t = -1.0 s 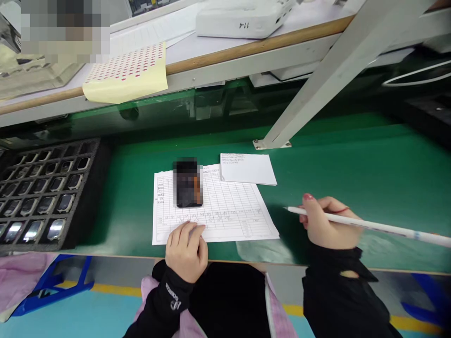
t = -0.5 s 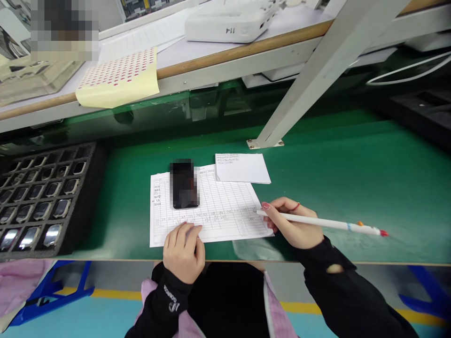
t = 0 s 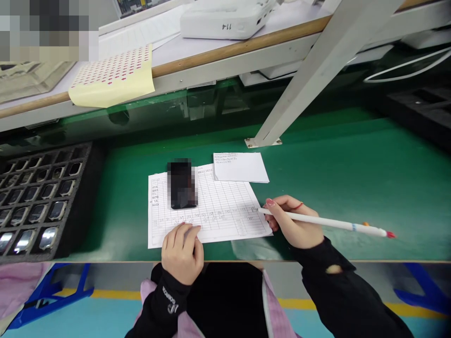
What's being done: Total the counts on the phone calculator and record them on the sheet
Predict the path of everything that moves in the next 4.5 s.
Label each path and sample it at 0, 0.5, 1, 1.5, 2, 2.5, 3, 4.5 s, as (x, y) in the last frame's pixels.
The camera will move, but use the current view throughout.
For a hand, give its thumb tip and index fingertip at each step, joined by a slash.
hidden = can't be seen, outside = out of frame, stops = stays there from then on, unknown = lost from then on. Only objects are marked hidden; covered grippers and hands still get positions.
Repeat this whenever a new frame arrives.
white pen with red end: (326, 223) (319, 220) (311, 218) (311, 220) (313, 210) (291, 179) (277, 181) (212, 197)
left hand: (192, 237)/(200, 228) (193, 237)/(201, 227) (192, 237)/(200, 228) (192, 238)/(201, 227) (190, 232)/(190, 215) (168, 195)/(165, 180) (169, 194)/(172, 182) (173, 199)/(174, 187)
right hand: (266, 199)/(269, 209) (260, 204)/(274, 220) (258, 207)/(278, 225) (260, 209)/(278, 225) (261, 197)/(274, 214) (258, 156)/(259, 162) (241, 160)/(242, 165) (199, 191)/(190, 185)

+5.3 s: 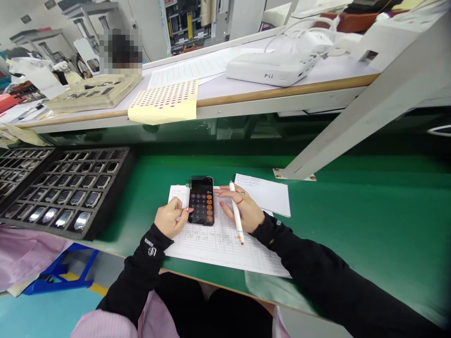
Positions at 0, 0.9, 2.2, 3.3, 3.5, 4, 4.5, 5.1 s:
white pen with red end: (237, 213) (239, 212) (291, 187) (271, 196) (251, 219) (240, 242) (269, 235) (339, 265)
left hand: (186, 208)/(189, 215) (187, 214)/(193, 199) (187, 208)/(188, 193) (186, 204)/(187, 192) (185, 204)/(186, 192) (186, 204)/(187, 192) (183, 206)/(183, 194) (196, 246)/(196, 223)
right hand: (222, 203)/(218, 197) (224, 201)/(221, 196) (270, 173)/(270, 171) (254, 180)/(250, 180) (233, 203)/(227, 198) (220, 229)/(211, 220) (241, 210)/(232, 208) (281, 232)/(288, 242)

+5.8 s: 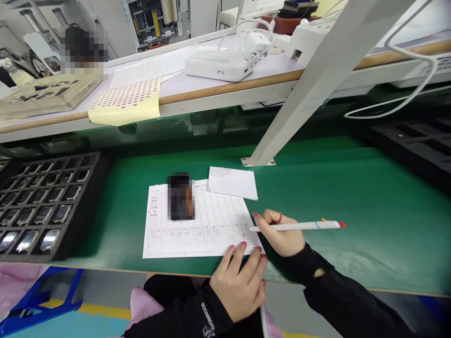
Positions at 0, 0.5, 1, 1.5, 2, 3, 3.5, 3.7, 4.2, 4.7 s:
white pen with red end: (297, 226) (299, 226) (294, 227) (295, 228) (296, 228) (301, 229) (301, 242) (293, 240) (293, 241) (297, 242)
right hand: (255, 214)/(273, 231) (255, 213)/(274, 231) (254, 217)/(272, 231) (255, 216)/(274, 232) (256, 216)/(275, 232) (258, 216)/(277, 233) (255, 225)/(275, 244) stops

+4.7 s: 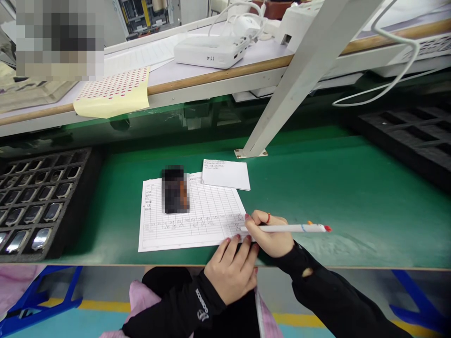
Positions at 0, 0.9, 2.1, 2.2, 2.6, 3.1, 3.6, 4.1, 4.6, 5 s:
white pen with red end: (285, 228) (284, 228) (292, 226) (293, 230) (255, 210) (221, 187) (216, 188) (222, 187) (226, 193) (233, 192)
black smartphone: (175, 190) (175, 190) (175, 190) (175, 190) (175, 190) (175, 190) (170, 185) (160, 181) (142, 181) (144, 181)
left hand: (255, 270)/(258, 245) (255, 269)/(258, 246) (254, 269)/(258, 245) (253, 269)/(258, 245) (229, 257)/(229, 233) (191, 228)/(173, 203) (182, 203)/(163, 180) (163, 199)/(150, 178) (150, 196)/(135, 182) (152, 197)/(137, 183)
right hand: (247, 216)/(264, 232) (247, 217)/(265, 233) (249, 210)/(262, 227) (251, 205)/(256, 213) (237, 192)/(237, 185) (208, 186)/(211, 169) (208, 180)/(216, 168) (213, 175)/(218, 171) (218, 174)/(218, 169) (223, 172)/(225, 169)

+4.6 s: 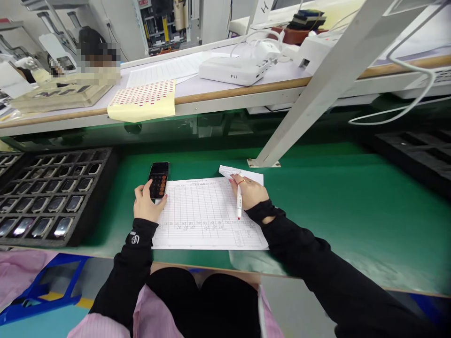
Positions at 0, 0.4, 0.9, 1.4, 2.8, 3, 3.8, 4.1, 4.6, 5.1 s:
white pen with red end: (239, 199) (246, 199) (262, 196) (264, 195) (273, 191) (272, 188) (270, 179) stops
small folded white note paper: (241, 176) (238, 175) (240, 172) (244, 169) (270, 197) stops
left hand: (164, 196)/(151, 181) (166, 196)/(152, 182) (172, 213)/(174, 204) (193, 218)/(192, 205) (195, 220)/(197, 207) stops
right hand: (232, 180)/(232, 176) (237, 179)/(239, 176) (251, 175)/(251, 173) (254, 175)/(253, 172) (252, 173)/(248, 181) unknown

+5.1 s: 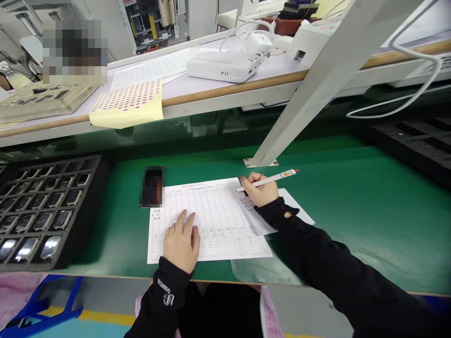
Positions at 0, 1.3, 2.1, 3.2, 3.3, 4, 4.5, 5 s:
white pen with red end: (268, 180) (269, 184) (273, 187) stops
left hand: (193, 229)/(195, 215) (193, 228)/(195, 215) (193, 228)/(195, 215) (193, 229)/(195, 215) (193, 229)/(195, 215) (193, 228)/(195, 215) (195, 231)/(198, 218) (201, 236)/(208, 227)
right hand: (242, 179)/(254, 188) (243, 182)/(255, 191) (245, 186)/(260, 195) stops

